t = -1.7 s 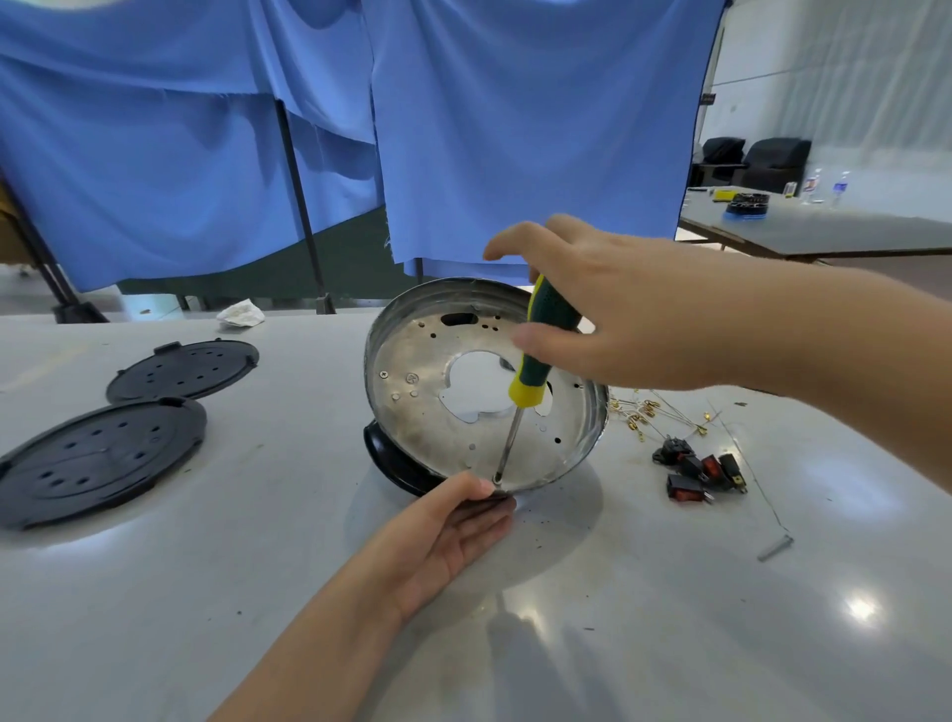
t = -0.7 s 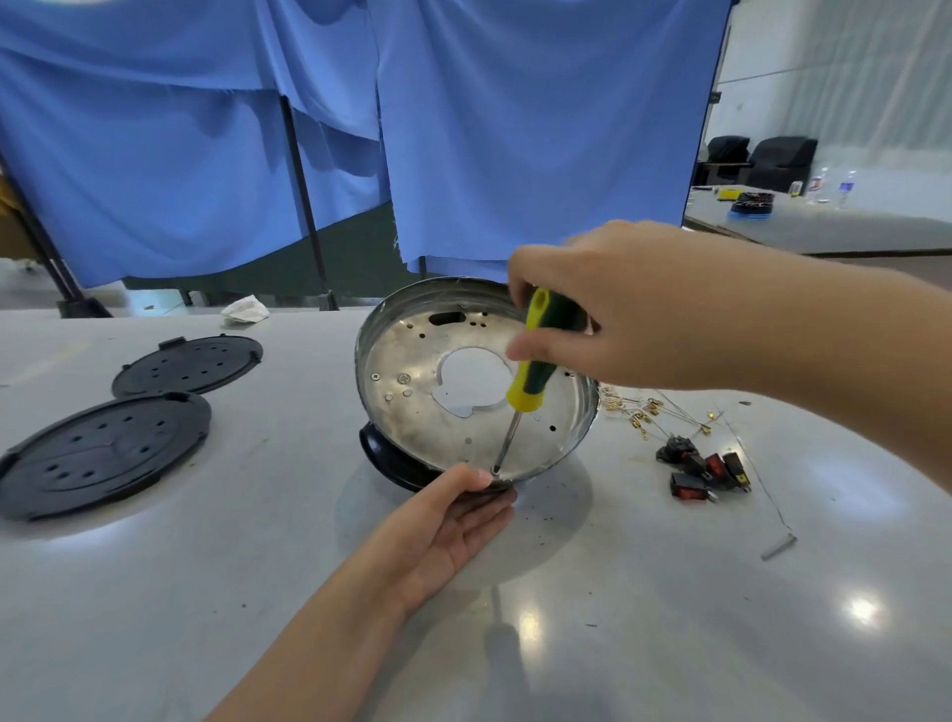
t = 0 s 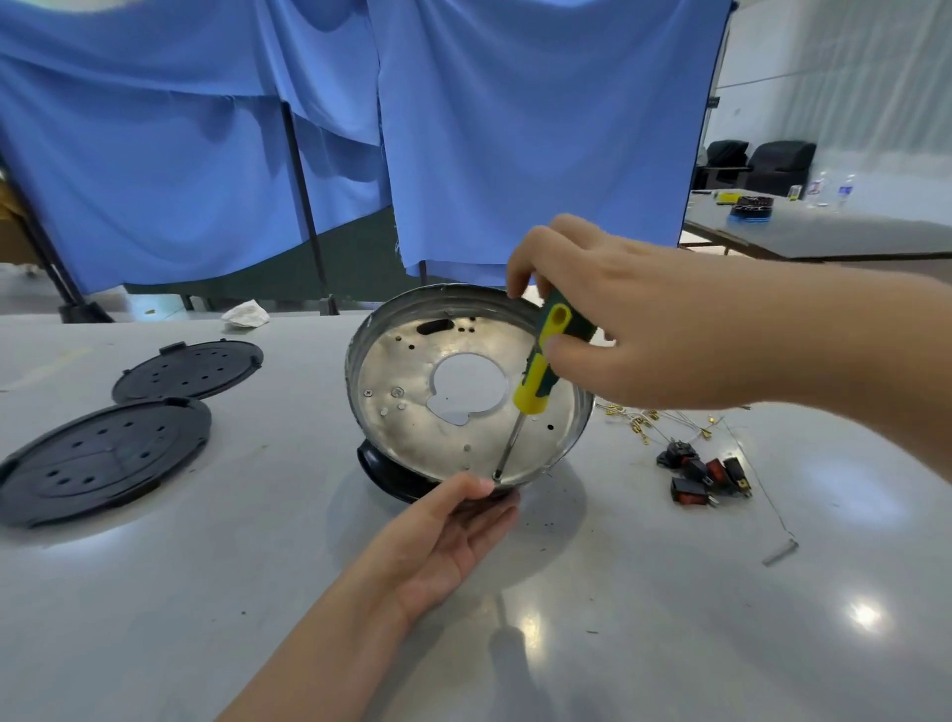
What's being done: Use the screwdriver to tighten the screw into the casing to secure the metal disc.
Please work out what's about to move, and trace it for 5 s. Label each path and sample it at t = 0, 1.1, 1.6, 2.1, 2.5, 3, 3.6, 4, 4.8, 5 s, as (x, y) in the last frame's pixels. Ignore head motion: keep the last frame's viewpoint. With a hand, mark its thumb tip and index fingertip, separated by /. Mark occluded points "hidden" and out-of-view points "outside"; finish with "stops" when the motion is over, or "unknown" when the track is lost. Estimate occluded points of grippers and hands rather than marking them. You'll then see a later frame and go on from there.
right hand: (526, 323)/(517, 298) (520, 320)/(514, 263) (535, 363)/(523, 288) (500, 315)/(551, 276) (499, 329)/(553, 293) (504, 319)/(582, 295) (523, 316)/(595, 301) (516, 309)/(612, 298) (517, 332)/(561, 317) (513, 346)/(627, 327)

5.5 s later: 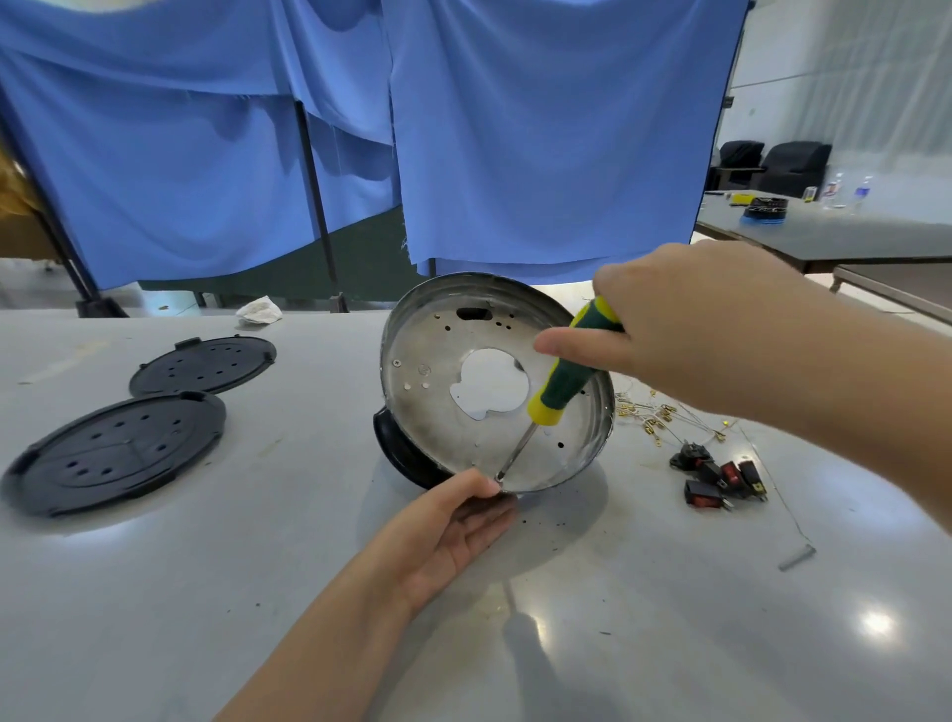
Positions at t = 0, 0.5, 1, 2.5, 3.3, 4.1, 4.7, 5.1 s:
round black casing with metal disc: (495, 384) (506, 385) (487, 391) (503, 382) (526, 409) (540, 407) (525, 388) (487, 385)
green and yellow screwdriver: (553, 399) (562, 398) (564, 394) (579, 421) (708, 362) (705, 413) (686, 419) (664, 422)
silver screw: (501, 476) (506, 485) (492, 471) (493, 481) (431, 458) (435, 422) (421, 386) (392, 381)
left hand: (504, 499)/(515, 481) (506, 499)/(516, 474) (493, 479)/(502, 475) (495, 500)/(497, 470) (432, 435)/(442, 451) (510, 465)/(503, 458) (558, 523)/(540, 486) (502, 491)/(510, 476)
right hand: (539, 343)/(644, 335) (553, 325)/(642, 330) (567, 372)/(620, 347) (559, 378)/(651, 379) (643, 407)/(684, 416) (635, 447)/(642, 442) (619, 437)/(619, 436) (659, 420)/(662, 471)

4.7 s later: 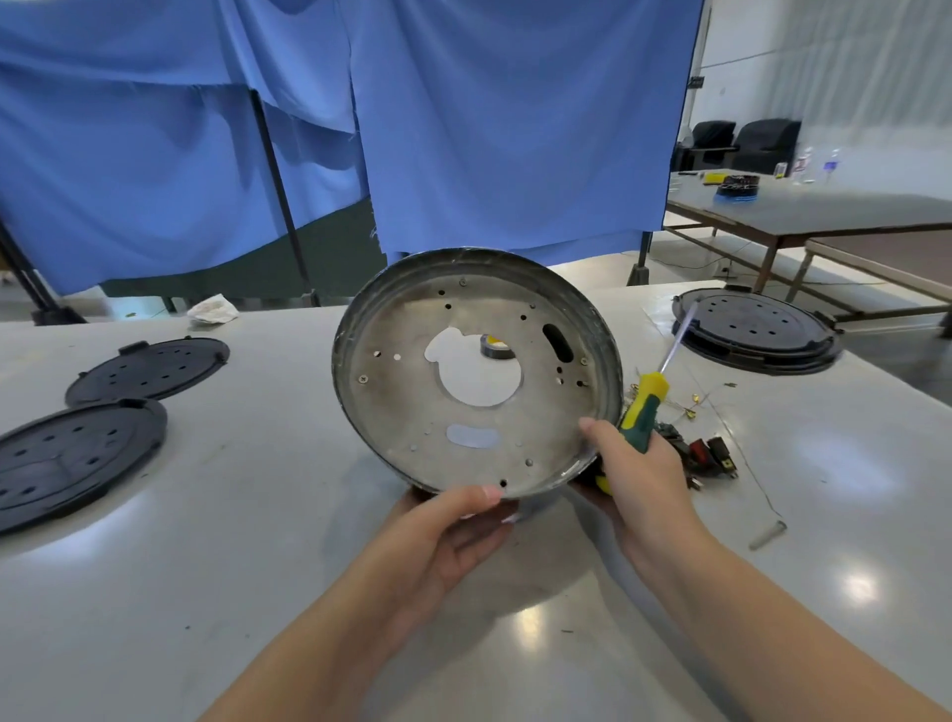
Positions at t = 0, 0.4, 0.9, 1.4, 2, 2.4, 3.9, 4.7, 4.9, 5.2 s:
round black casing with metal disc: (478, 374) (433, 373) (412, 363) (444, 368) (457, 374) (458, 370) (524, 357) (436, 384) (402, 370) (381, 369)
green and yellow screwdriver: (649, 397) (630, 407) (609, 458) (614, 467) stops
silver screw: (363, 378) (325, 373) (305, 372) (341, 374) (355, 374) (349, 374) (416, 330) hidden hidden hidden
left hand: (511, 517)/(499, 478) (451, 486)/(464, 469) (424, 477)/(430, 474) (440, 483)/(457, 463) (446, 508)/(471, 480) (454, 499)/(478, 479) (467, 487)/(477, 468) (468, 498)/(489, 498) (428, 497)/(481, 501) unknown
right hand: (580, 421)/(580, 420) (623, 400)/(628, 454) (597, 441)/(625, 457) (635, 422)/(653, 436) (697, 481)/(708, 485) (691, 482)/(696, 481) (571, 486)/(538, 465) (511, 487)/(509, 482) (517, 478)/(516, 480) (507, 500)/(506, 501)

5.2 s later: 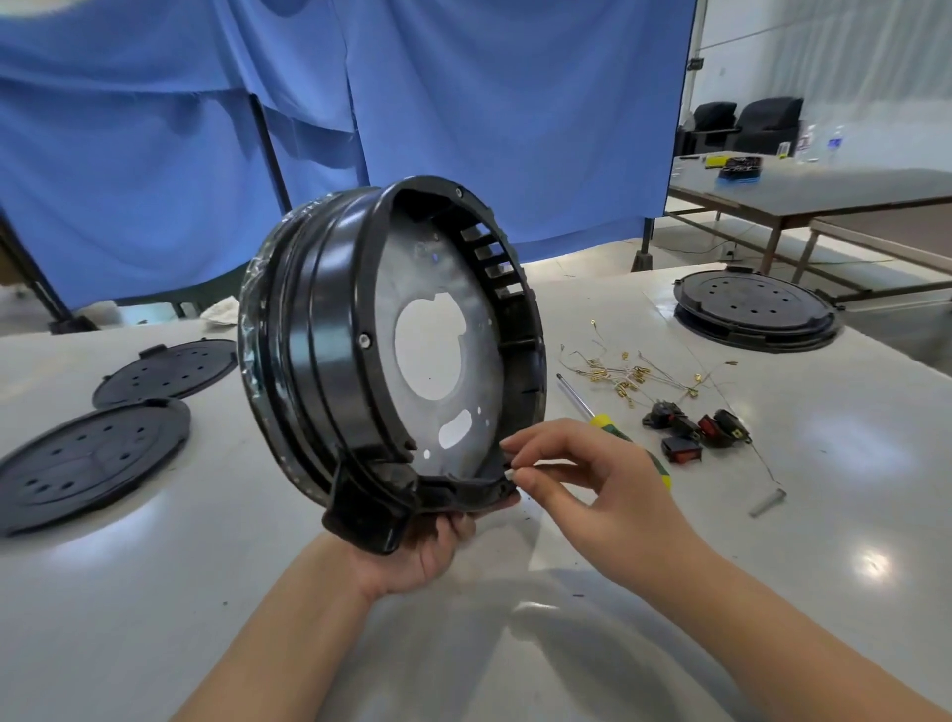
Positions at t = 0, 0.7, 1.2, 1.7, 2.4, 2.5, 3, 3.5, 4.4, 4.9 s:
round black casing with metal disc: (394, 354) (404, 354) (391, 354) (482, 343) (517, 304) (517, 305) (515, 311) (507, 325) (502, 368) (497, 368)
long silver screw: (768, 503) (768, 503) (768, 503) (768, 503) (768, 503) (768, 503) (768, 503) (768, 503) (768, 503) (741, 499)
silver screw: hidden hidden hidden hidden (375, 298) (377, 302) (377, 314) (381, 328) (398, 365) (394, 359)
right hand: (517, 473)/(515, 472) (509, 478)/(510, 475) (503, 490)/(489, 453) (442, 510)/(456, 459) (555, 460)/(497, 436) (552, 461)/(496, 441) (557, 469)/(510, 433) (541, 456)/(491, 453) (763, 501)/(769, 480) (747, 502)/(738, 495)

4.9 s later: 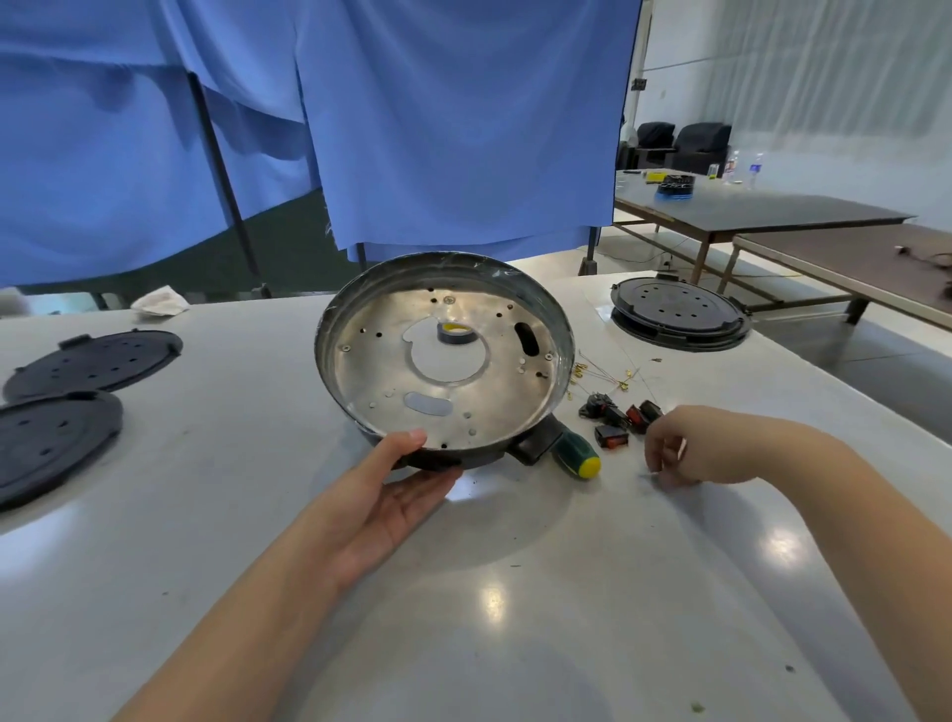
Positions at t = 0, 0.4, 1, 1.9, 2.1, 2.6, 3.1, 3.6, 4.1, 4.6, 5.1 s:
round black casing with metal disc: (445, 359) (441, 348) (459, 361) (460, 362) (466, 361) (468, 362) (468, 362) (470, 362) (470, 361) (454, 366) (410, 358)
green and yellow screwdriver: (570, 450) (570, 450) (570, 450) (570, 450) (570, 450) (570, 450) (570, 450) (570, 450) (570, 450) (566, 431) (564, 419)
long silver screw: (656, 475) (531, 381) (437, 443) (433, 454) (435, 457) (441, 457) (442, 456) (441, 461) (440, 463) (432, 450) (410, 433)
silver screw: (345, 348) (336, 326) (362, 319) (363, 322) (368, 318) (370, 319) (369, 321) (372, 320) (370, 320) (358, 331) (311, 346)
left hand: (430, 438)/(437, 445) (422, 442)/(434, 441) (428, 444)/(436, 434) (434, 444)/(435, 440) (433, 448)/(433, 438) (435, 448)/(435, 437) (434, 450)/(437, 441) (437, 450)/(437, 443) (438, 457)/(432, 454) (424, 445)/(418, 456) (401, 432)/(393, 440)
right hand: (663, 479)/(655, 473) (546, 375)/(537, 388) (438, 434)/(450, 434) (438, 453)/(448, 450) (438, 457)/(441, 457) (453, 456)/(446, 455) (450, 453)/(445, 454) (447, 455)/(449, 455) (442, 459)/(452, 457) (471, 412)/(476, 408) (561, 441)/(593, 420)

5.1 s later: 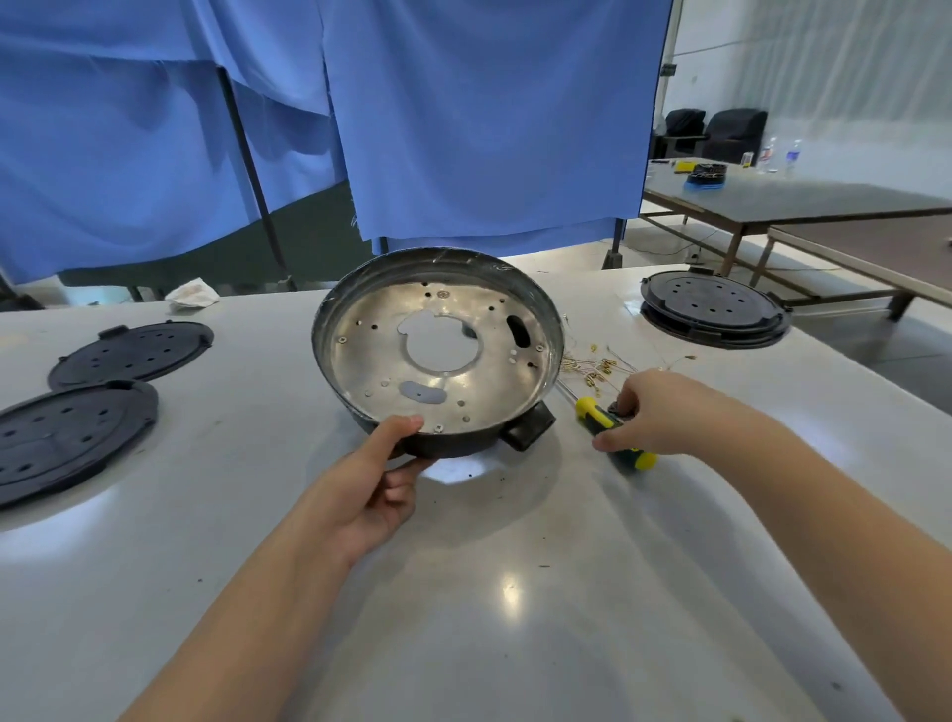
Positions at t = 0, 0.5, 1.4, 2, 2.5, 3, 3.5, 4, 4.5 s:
round black casing with metal disc: (439, 353) (433, 349) (454, 354) (471, 367) (456, 364) stops
green and yellow screwdriver: (598, 418) (603, 399) (615, 227) (491, 307) (489, 310) (466, 315) (467, 309) (452, 320) (453, 318)
long silver screw: (439, 429) (433, 421) (439, 434) (449, 448) (436, 432) stops
silver screw: (341, 339) (337, 338) (353, 324) (376, 329) (359, 335) stops
left hand: (429, 428)/(420, 435) (421, 420)/(412, 435) (435, 431)/(421, 441) (442, 437)/(432, 451) (432, 430)/(417, 447) stops
right hand: (591, 440)/(625, 419) (606, 406)/(634, 418) (649, 141)/(695, 73) (513, 241)/(524, 195) (516, 246)/(520, 196) (433, 261)/(505, 231) (442, 218)/(485, 222) (413, 278)/(499, 235) (446, 258)/(474, 245)

